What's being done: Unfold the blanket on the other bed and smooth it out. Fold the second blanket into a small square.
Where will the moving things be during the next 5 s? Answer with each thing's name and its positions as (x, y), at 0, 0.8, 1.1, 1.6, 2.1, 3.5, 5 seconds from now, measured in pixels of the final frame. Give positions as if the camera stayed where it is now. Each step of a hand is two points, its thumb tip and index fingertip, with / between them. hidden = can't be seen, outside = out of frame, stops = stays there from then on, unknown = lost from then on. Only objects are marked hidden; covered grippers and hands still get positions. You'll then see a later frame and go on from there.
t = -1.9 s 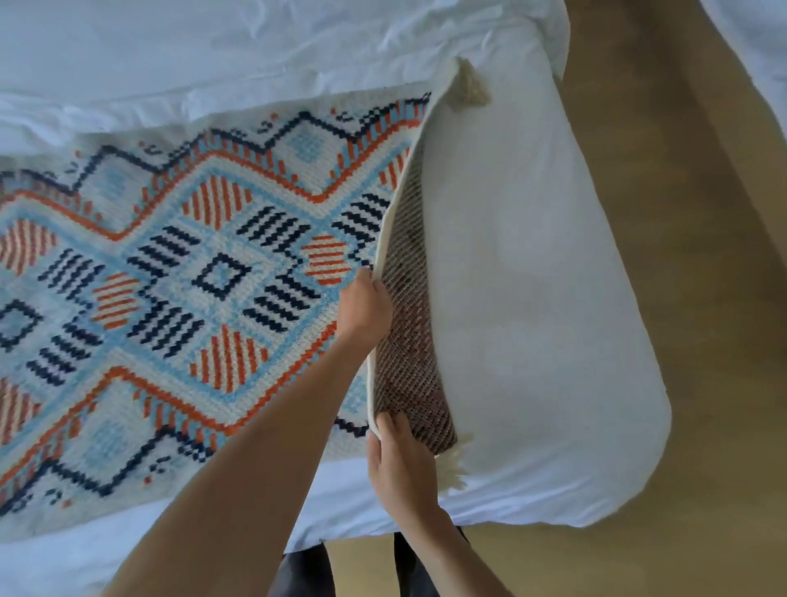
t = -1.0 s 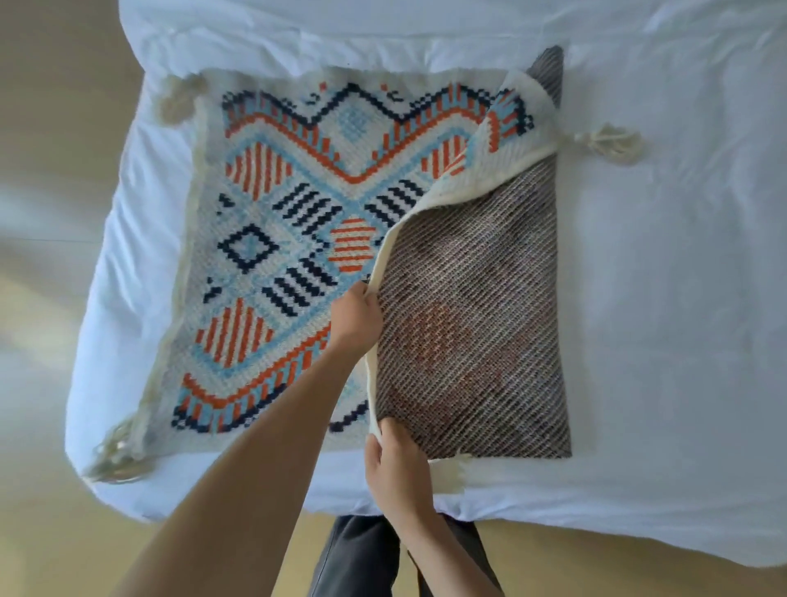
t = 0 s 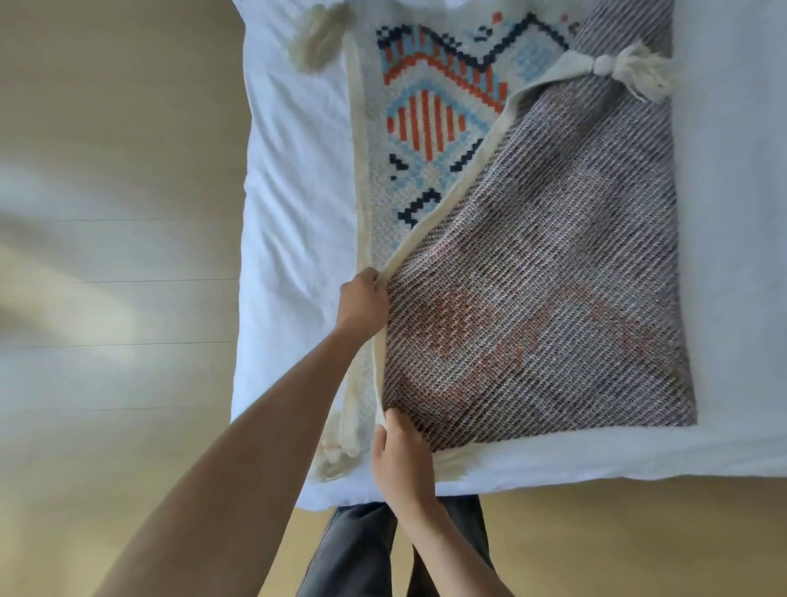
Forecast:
patterned knit blanket with tassels: (523, 234) (520, 239) (520, 233) (510, 242) (510, 242) (510, 242) (520, 203)
left hand: (380, 273)/(382, 286) (361, 452)/(346, 451) (324, 477)/(319, 454) (274, 560)/(279, 558) outside (81, 16)/(106, 40) (500, 47)/(525, 60)
right hand: (383, 418)/(379, 426) (403, 434)/(389, 413) (423, 452)/(407, 429) (420, 506)/(414, 511) (91, 546)/(95, 561) (216, 121)/(212, 135) (448, 196)/(462, 204)

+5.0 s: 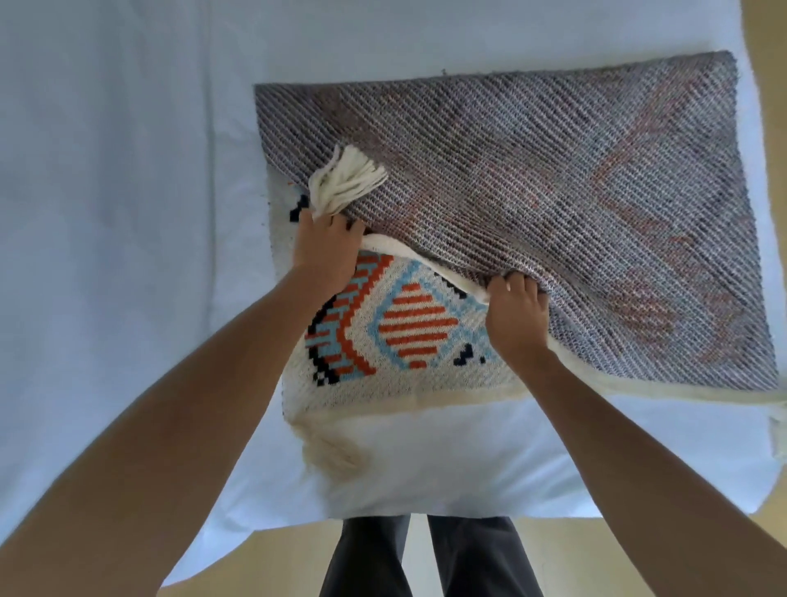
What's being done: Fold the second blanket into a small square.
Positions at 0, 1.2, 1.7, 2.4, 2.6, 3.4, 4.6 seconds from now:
patterned knit blanket with tassels: (516, 228) (522, 237) (518, 239) (496, 243) (496, 243) (534, 255) (449, 239)
left hand: (344, 253)/(352, 224) (267, 454)/(262, 409) (298, 464)/(307, 420) (422, 417)/(424, 384) (489, 406)/(493, 372) (726, 329)/(709, 314) (475, 212)/(466, 207)
right hand: (505, 303)/(504, 286) (488, 386)/(474, 380) (483, 394)/(468, 386) (582, 431)/(569, 390) (666, 427)/(659, 387) (766, 365)/(765, 358) (486, 398)/(489, 389)

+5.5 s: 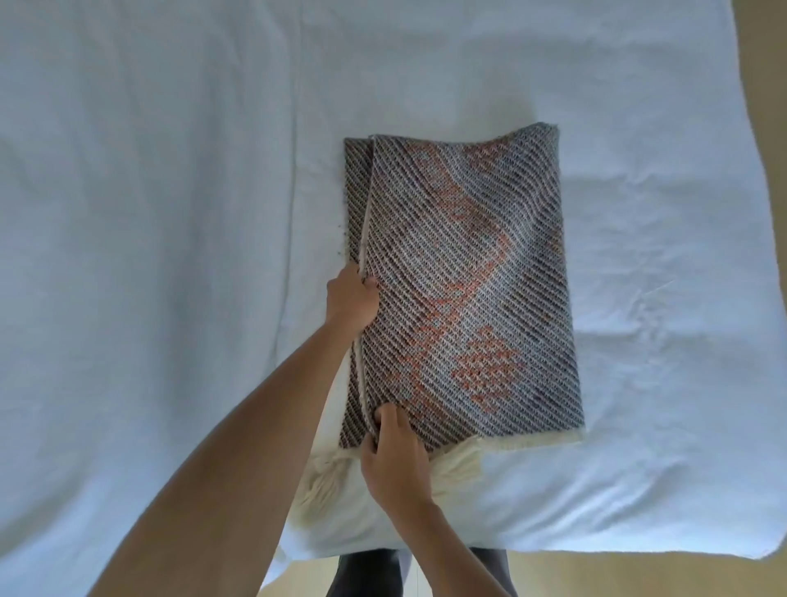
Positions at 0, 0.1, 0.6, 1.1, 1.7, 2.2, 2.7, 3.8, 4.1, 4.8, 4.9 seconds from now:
patterned knit blanket with tassels: (461, 289) (461, 289) (463, 291) (461, 290) (466, 288) (464, 288) (458, 295) (455, 272) (459, 273) (458, 283) (459, 279)
left hand: (367, 274)/(363, 277) (365, 284)/(363, 288) (394, 424)/(367, 418) (358, 452)/(346, 422) (365, 396)/(351, 392) (351, 362)/(350, 367) (365, 255)/(353, 253) (354, 139)/(344, 145) (428, 172)/(407, 146) (398, 166)/(398, 143) (399, 162)/(397, 143)
right hand: (371, 429)/(372, 420) (371, 428)/(371, 415) (411, 434)/(397, 419) (385, 438)/(357, 411) (391, 350)/(361, 327) (371, 310)/(354, 301) (398, 205)/(366, 168) (501, 179)/(507, 166) (497, 193)/(517, 166) (516, 167)/(515, 148) (518, 165)/(524, 151)

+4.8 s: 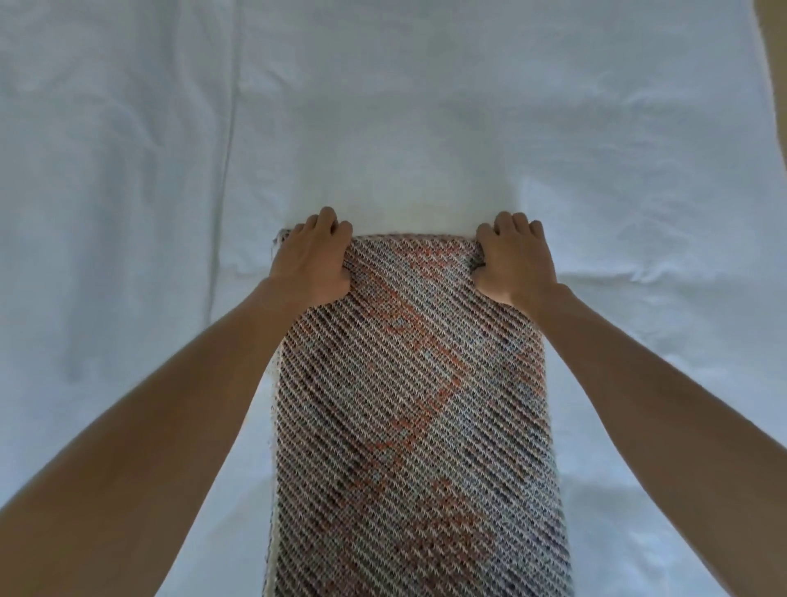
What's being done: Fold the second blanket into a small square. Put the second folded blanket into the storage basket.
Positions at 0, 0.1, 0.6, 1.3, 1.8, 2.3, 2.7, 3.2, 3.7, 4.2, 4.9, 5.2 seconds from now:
patterned knit blanket with tassels: (414, 418) (414, 418) (418, 510) (408, 551) (412, 573) (412, 573) (412, 573) (412, 573) (412, 573) (415, 561) outside outside
left hand: (339, 268)/(340, 239) (337, 267)/(336, 243) (312, 395)/(305, 368) outside (385, 587)/(373, 532) (396, 511)/(362, 451) (347, 510)/(311, 456) (401, 576)/(373, 516) (336, 586)/(301, 529) (319, 574)/(288, 539) outside outside
right hand: (490, 267)/(490, 242) (492, 267)/(500, 249) (539, 375)/(543, 348) outside (485, 585)/(474, 534) (430, 513)/(454, 452) (482, 500)/(509, 447) (426, 559)/(442, 499) (483, 573)/(504, 512) (510, 567)/(559, 530) outside outside

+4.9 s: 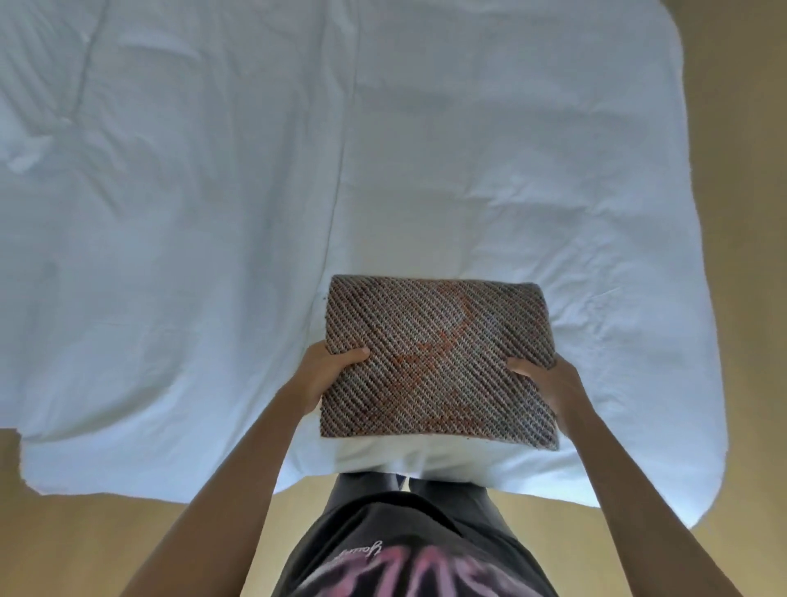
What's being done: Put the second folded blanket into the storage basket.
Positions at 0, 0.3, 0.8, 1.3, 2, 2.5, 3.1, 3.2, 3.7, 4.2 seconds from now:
patterned knit blanket with tassels: (438, 359) (413, 392) (402, 492) outside outside outside outside outside outside hidden
left hand: (372, 351)/(360, 345) (336, 394)/(329, 380) (327, 554)/(311, 538) outside outside outside outside outside outside unknown
right hand: (505, 359)/(519, 354) (486, 380)/(501, 361) (455, 432)/(452, 390) outside outside outside outside outside unknown

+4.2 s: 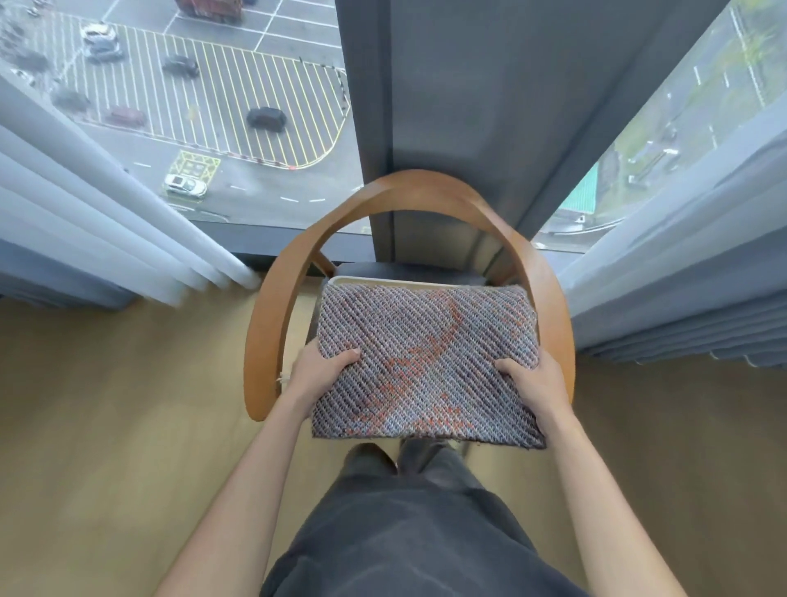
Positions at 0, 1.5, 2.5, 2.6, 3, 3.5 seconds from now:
patterned knit blanket with tassels: (427, 363) (401, 334) (402, 341) stops
left hand: (362, 350)/(346, 338) (342, 326)/(328, 306) (391, 331)/(382, 307) (392, 330)/(383, 307) (369, 330)/(357, 304) (378, 357)/(369, 335)
right hand: (497, 362)/(508, 351) (460, 346)/(482, 333) (399, 334)/(411, 311) (400, 334)/(412, 312) (438, 336)/(452, 314) (422, 360)/(435, 337)

